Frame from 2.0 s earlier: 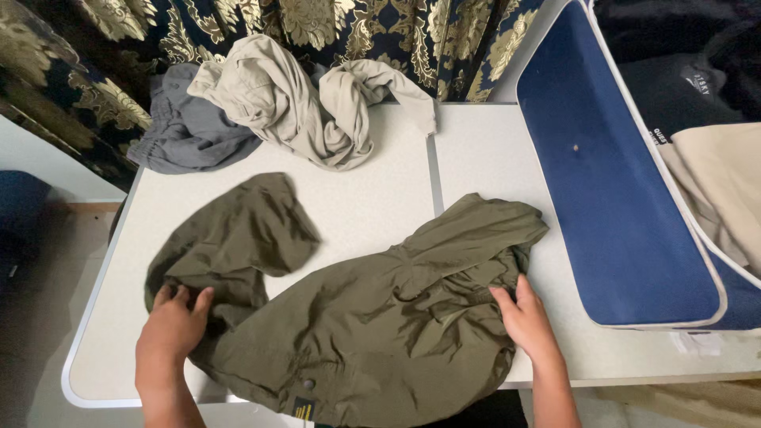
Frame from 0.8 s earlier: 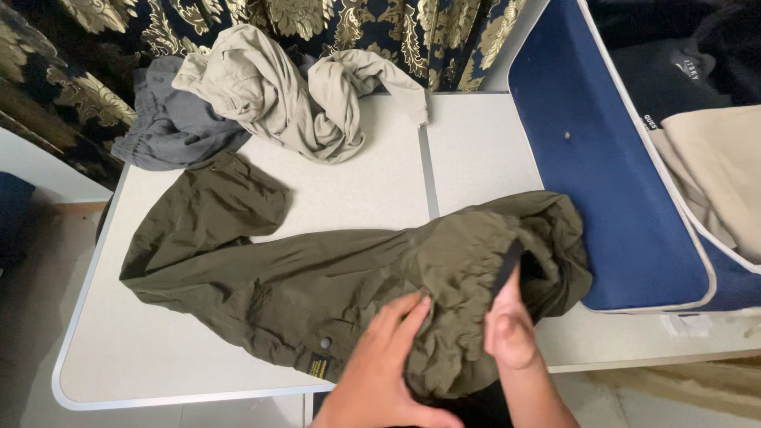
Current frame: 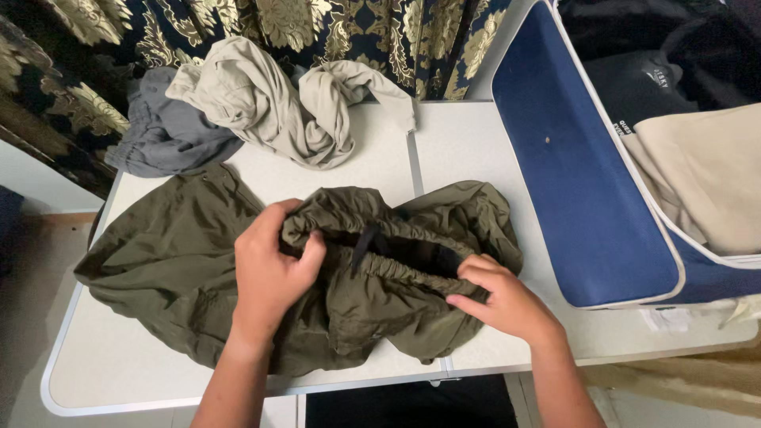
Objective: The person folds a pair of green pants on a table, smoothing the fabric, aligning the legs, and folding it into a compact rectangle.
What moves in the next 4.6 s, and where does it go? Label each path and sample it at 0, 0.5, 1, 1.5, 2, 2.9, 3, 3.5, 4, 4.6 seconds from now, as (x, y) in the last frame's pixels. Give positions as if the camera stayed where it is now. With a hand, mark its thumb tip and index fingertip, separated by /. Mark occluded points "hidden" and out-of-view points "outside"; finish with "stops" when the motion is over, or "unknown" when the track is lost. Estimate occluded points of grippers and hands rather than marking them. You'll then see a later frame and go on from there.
olive green cargo pants: (315, 285) (327, 295) (330, 299) (399, 251) (389, 231) (359, 255) (352, 258) (330, 259) (330, 285) (328, 290)
left hand: (313, 232)/(300, 208) (267, 205)/(280, 179) (391, 195)/(401, 179) (410, 317)/(407, 220) (356, 281)/(360, 252) (86, 346)/(96, 332) (59, 344)/(73, 329) (233, 325)/(231, 315) (287, 325)/(281, 317) (286, 324)/(275, 312)
right hand: (451, 299)/(459, 283) (571, 295)/(596, 296) (496, 268)/(514, 253) (577, 188)/(578, 172) (596, 152)/(575, 155) (611, 133)/(589, 133) (572, 146)/(562, 143) (514, 245)/(520, 226) (526, 277)/(528, 261) (531, 292)/(520, 283)

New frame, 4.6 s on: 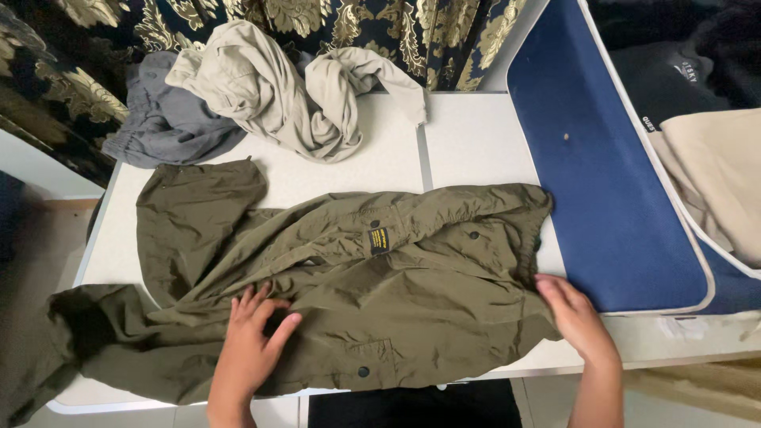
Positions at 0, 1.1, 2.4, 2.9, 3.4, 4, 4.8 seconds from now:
olive green cargo pants: (339, 285) (308, 307) (328, 292) (319, 286) (324, 270) (334, 275) (327, 269)
left hand: (296, 318)/(285, 305) (122, 250)/(117, 231) (159, 244)/(112, 242) (82, 239)/(73, 241) (166, 207)/(145, 198) (316, 290)/(305, 231) (304, 219)/(281, 171)
right hand: (547, 293)/(535, 283) (483, 282)/(499, 236) (513, 197)/(531, 201) (583, 221)/(614, 153) (511, 190)/(538, 160) (547, 244)/(561, 235) (469, 193)/(476, 163)

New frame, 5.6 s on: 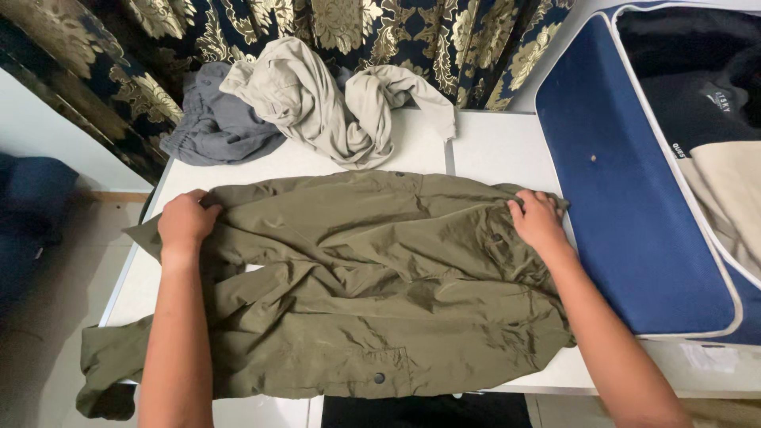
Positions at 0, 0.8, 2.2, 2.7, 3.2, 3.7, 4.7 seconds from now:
olive green cargo pants: (351, 283) (346, 291) (356, 280) (364, 277) (352, 266) (349, 271) (357, 252)
left hand: (219, 209)/(202, 193) (147, 184)/(151, 172) (359, 231)/(370, 208) (365, 206)/(364, 201) (345, 170)/(337, 156) (363, 180)/(359, 166) (534, 164)/(542, 162)
right hand: (512, 203)/(519, 195) (520, 210)/(527, 205) (541, 260)/(565, 251) (550, 268)/(576, 260) (541, 195)/(532, 194) (546, 218)/(558, 194) (602, 356)/(608, 331)

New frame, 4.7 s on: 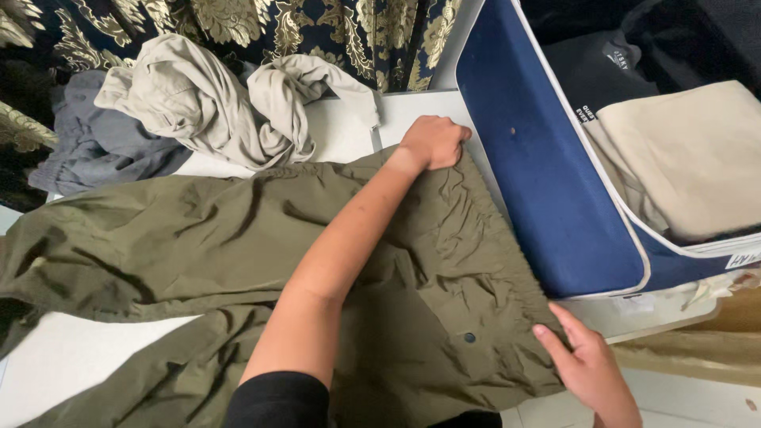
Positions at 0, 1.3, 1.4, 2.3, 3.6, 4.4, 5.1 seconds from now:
olive green cargo pants: (285, 267) (311, 288) (310, 284) (309, 281) (305, 274) (301, 272) (309, 301)
left hand: (452, 147)/(460, 144) (264, 216)/(257, 207) (258, 209)/(243, 199) (166, 197)/(157, 199) (284, 230)/(262, 197) (266, 301)/(264, 287) (290, 324)/(288, 315)
right hand: (536, 328)/(540, 301) (423, 224)/(429, 203) (414, 213)/(424, 188) (436, 186)/(442, 182) (412, 227)/(411, 194) (379, 233)/(381, 216) (366, 303)/(362, 285)

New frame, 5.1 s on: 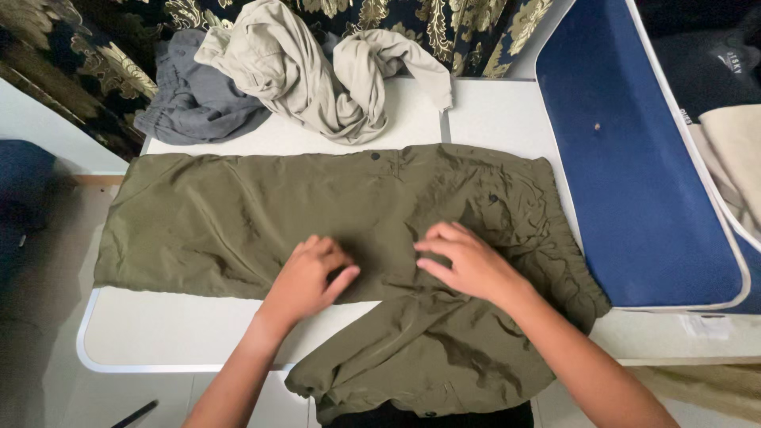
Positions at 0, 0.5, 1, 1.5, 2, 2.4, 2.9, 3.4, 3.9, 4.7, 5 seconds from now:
olive green cargo pants: (369, 256) (364, 237) (364, 239) (353, 231) (352, 227) (353, 220) (345, 218) (347, 228) (346, 226) (365, 228) (364, 235)
left hand: (350, 274)/(348, 265) (360, 193)/(339, 156) (337, 197)/(322, 156) (478, 206)/(494, 181) (499, 193)/(499, 156) (498, 211)/(484, 152) (437, 181)/(419, 142) (456, 201)/(455, 162) (482, 208)/(488, 173) (407, 318)/(411, 302) (407, 337)/(398, 296)
right hand: (423, 266)/(420, 249) (423, 191)/(450, 147) (508, 153)/(507, 148) (482, 207)/(496, 180) (515, 188)/(511, 171) (493, 172)/(504, 145) (483, 175)/(501, 146) (501, 199)/(505, 177) (473, 247)/(482, 215) (569, 315)/(580, 287) (551, 308)/(590, 274)

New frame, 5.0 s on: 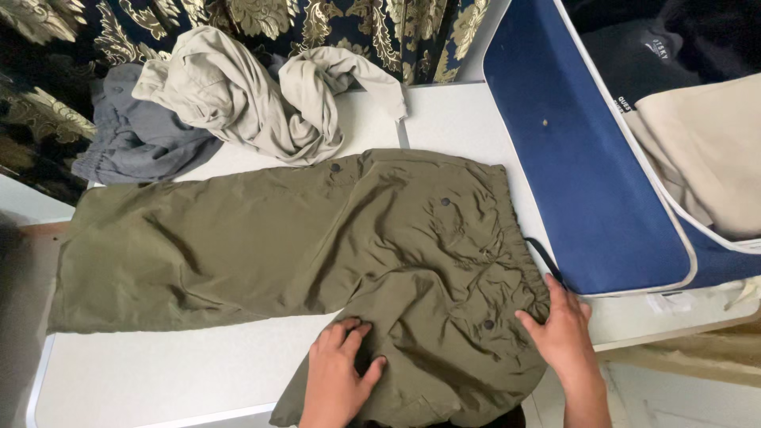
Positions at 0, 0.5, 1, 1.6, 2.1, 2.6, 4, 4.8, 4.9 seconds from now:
olive green cargo pants: (327, 262) (329, 262) (333, 263) (331, 265) (329, 268) (320, 266) (320, 295) (322, 256) (321, 252)
left hand: (379, 362)/(366, 321) (354, 329)/(345, 302) (435, 403)/(415, 382) (329, 380)/(326, 360) (313, 391)/(290, 357) (273, 389)/(274, 368) (192, 410)/(187, 393) (201, 222)/(201, 236) (222, 201)/(218, 205)
right hand: (520, 310)/(551, 273) (559, 338)/(535, 313) (536, 273)/(536, 251) (554, 244)/(554, 225) (524, 310)/(517, 260) (530, 295)/(516, 277) (564, 306)/(547, 287) (524, 213)/(525, 208) (502, 194)/(502, 193)

